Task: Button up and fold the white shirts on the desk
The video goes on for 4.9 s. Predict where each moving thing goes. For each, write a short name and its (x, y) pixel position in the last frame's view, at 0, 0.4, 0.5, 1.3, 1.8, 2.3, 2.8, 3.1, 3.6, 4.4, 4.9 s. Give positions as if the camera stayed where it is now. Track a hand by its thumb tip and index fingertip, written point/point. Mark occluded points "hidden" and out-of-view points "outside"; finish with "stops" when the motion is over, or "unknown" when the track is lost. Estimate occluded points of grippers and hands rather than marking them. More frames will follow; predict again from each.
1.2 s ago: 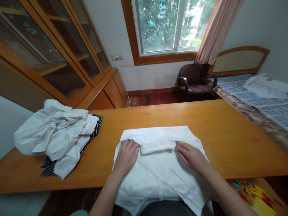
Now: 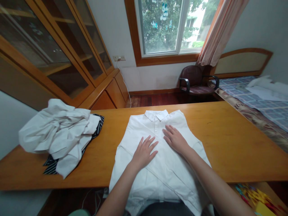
white collared button-up shirt: (159, 161) (158, 160) (158, 160) (155, 158) (155, 152) (156, 145) stops
left hand: (156, 151)/(159, 143) (154, 149)/(156, 141) (153, 148)/(155, 140) (149, 132)/(152, 131) (151, 121)/(152, 120) (153, 119)/(153, 120) stops
right hand: (166, 137)/(164, 131) (167, 128)/(167, 122) (168, 128)/(168, 122) (158, 124)/(157, 121) (160, 118)/(158, 119) (160, 116)/(160, 116) (156, 120)/(155, 120) stops

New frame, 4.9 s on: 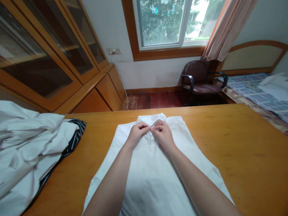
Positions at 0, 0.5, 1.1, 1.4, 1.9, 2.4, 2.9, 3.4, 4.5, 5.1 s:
white collared button-up shirt: (153, 173) (153, 173) (153, 174) (153, 174) (153, 174) (153, 174) (152, 174) (152, 174) (152, 176) (153, 182)
left hand: (151, 128)/(149, 129) (150, 128)/(149, 127) (150, 129)/(151, 129) (150, 129)/(151, 129) (150, 129)/(151, 130) (149, 126)/(153, 125) (147, 125)/(149, 127) (146, 125)/(149, 125) (144, 123)/(145, 122) (165, 161)/(169, 158)
right hand: (151, 128)/(152, 131) (151, 129)/(152, 129) (152, 129)/(153, 131) (152, 129)/(153, 130) (154, 130)/(152, 125) (154, 129)/(153, 129) (153, 132)/(151, 133) (159, 127)/(158, 126) (161, 125)/(163, 118) unknown

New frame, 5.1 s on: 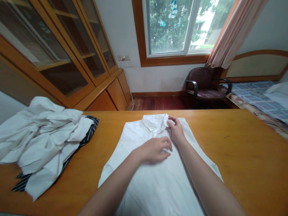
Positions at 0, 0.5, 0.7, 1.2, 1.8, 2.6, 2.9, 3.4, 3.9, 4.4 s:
left hand: (168, 154)/(171, 152) (146, 162)/(143, 166) (125, 153)/(121, 157) (139, 133)/(140, 134) (156, 139)/(155, 141) (154, 143)/(157, 131) (154, 142)/(157, 131) (153, 145)/(158, 132) (155, 143)/(157, 131) (156, 146)/(158, 132)

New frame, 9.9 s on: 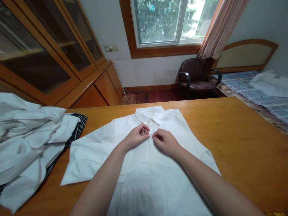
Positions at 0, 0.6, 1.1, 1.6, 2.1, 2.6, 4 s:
left hand: (149, 137)/(149, 131) (149, 136)/(149, 131) (150, 134)/(148, 131) (148, 131)/(148, 130) (147, 131)/(148, 131) (147, 132)/(149, 132) (146, 145)/(149, 135)
right hand: (155, 139)/(153, 140) (155, 138)/(153, 139) (151, 143)/(152, 137) (149, 152)/(150, 152) (172, 139)/(177, 141) (241, 130)/(237, 131) (162, 138)/(162, 136)

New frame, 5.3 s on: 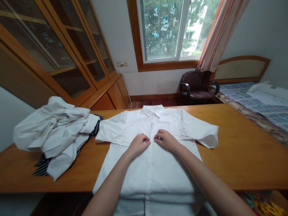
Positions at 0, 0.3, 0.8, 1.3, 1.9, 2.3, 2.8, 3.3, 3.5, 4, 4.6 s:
left hand: (149, 143)/(150, 143) (149, 143)/(149, 143) (149, 142)/(149, 144) (149, 142)/(149, 143) (149, 143)/(150, 144) (149, 142)/(149, 144) (149, 142)/(149, 144) (150, 142)/(150, 144) (149, 142)/(149, 143) (149, 141)/(148, 143) (141, 133)/(139, 141)
right hand: (156, 140)/(154, 140) (155, 141)/(152, 142) (152, 143)/(152, 144) (152, 144)/(152, 144) (151, 144)/(152, 144) (152, 143)/(153, 144) (152, 143)/(153, 144) (152, 143)/(153, 144) (153, 145)/(153, 146) (156, 142)/(152, 138) (155, 144)/(149, 142)

